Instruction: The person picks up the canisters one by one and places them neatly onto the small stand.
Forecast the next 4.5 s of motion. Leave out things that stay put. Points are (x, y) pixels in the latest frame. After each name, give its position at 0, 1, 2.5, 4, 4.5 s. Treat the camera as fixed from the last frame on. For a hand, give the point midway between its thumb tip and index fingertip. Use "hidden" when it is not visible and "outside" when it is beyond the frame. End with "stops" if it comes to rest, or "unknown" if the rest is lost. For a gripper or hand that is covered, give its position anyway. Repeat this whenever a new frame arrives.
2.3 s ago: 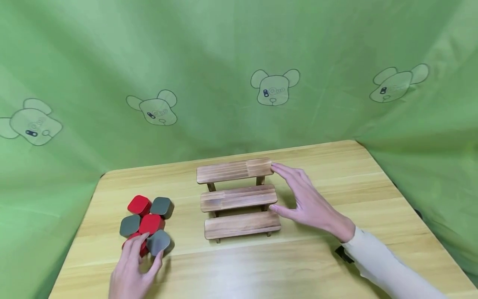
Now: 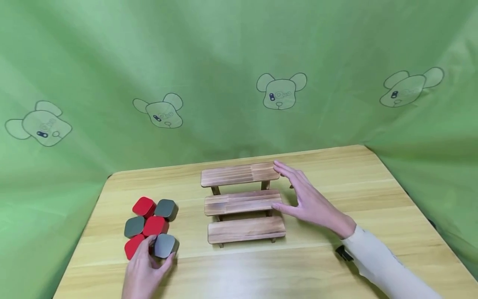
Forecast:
gray rounded square canister: (166, 247) (165, 247) (176, 232) (220, 193) (233, 184)
left hand: (177, 244) (177, 246) (187, 231) (228, 194) (240, 184)

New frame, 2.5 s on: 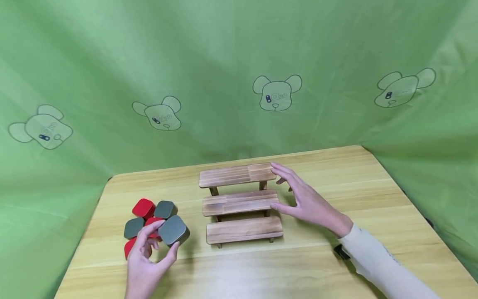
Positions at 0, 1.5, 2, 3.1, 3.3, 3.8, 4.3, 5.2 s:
gray rounded square canister: (174, 231) (216, 192) (229, 183) (247, 170) (246, 170) (249, 168) stops
left hand: (185, 231) (225, 194) (237, 184) (254, 171) (254, 170) (256, 168) (258, 168) (244, 171)

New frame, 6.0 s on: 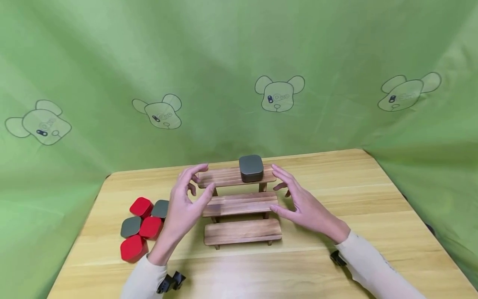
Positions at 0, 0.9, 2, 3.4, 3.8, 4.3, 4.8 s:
red rounded square canister: (134, 248) (134, 248) (134, 248) (134, 248) (132, 249) (126, 260) (129, 258)
left hand: (224, 176) (201, 190) (167, 215) (143, 239) (146, 242) (142, 252) (141, 258)

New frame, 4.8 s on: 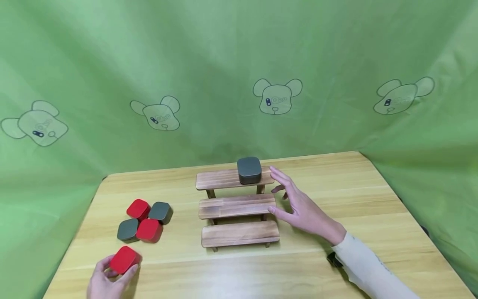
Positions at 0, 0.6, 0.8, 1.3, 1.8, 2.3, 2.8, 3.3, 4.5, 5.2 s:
red rounded square canister: (125, 261) (129, 251) (130, 245) (144, 235) (153, 225) (162, 210) (176, 194) (194, 181) (212, 174) (212, 174)
left hand: (138, 260) (142, 248) (143, 244) (158, 233) (165, 223) (172, 210) (185, 194) (204, 181) (222, 175) (204, 185)

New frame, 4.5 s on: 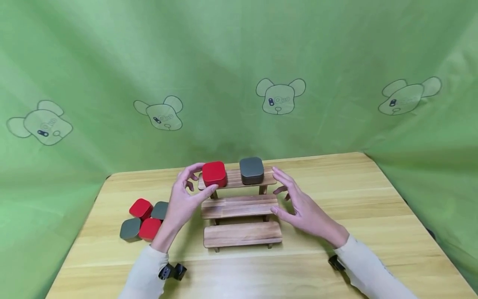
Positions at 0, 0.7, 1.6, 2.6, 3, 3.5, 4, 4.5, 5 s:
red rounded square canister: (151, 230) (151, 230) (151, 230) (151, 230) (153, 227) (158, 228) stops
left hand: (224, 175) (207, 185) (172, 207) (160, 226) (165, 227) stops

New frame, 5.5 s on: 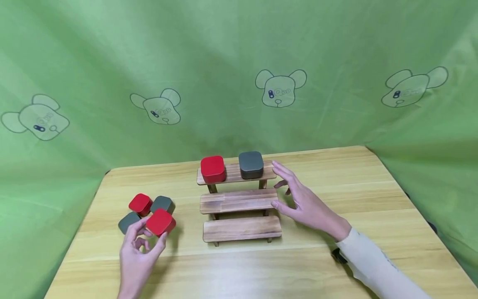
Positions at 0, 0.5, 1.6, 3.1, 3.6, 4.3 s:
red rounded square canister: (161, 223) (176, 220) (228, 207) (253, 197) stops
left hand: (172, 224) (185, 222) (236, 208) (259, 197) (260, 196) (258, 200)

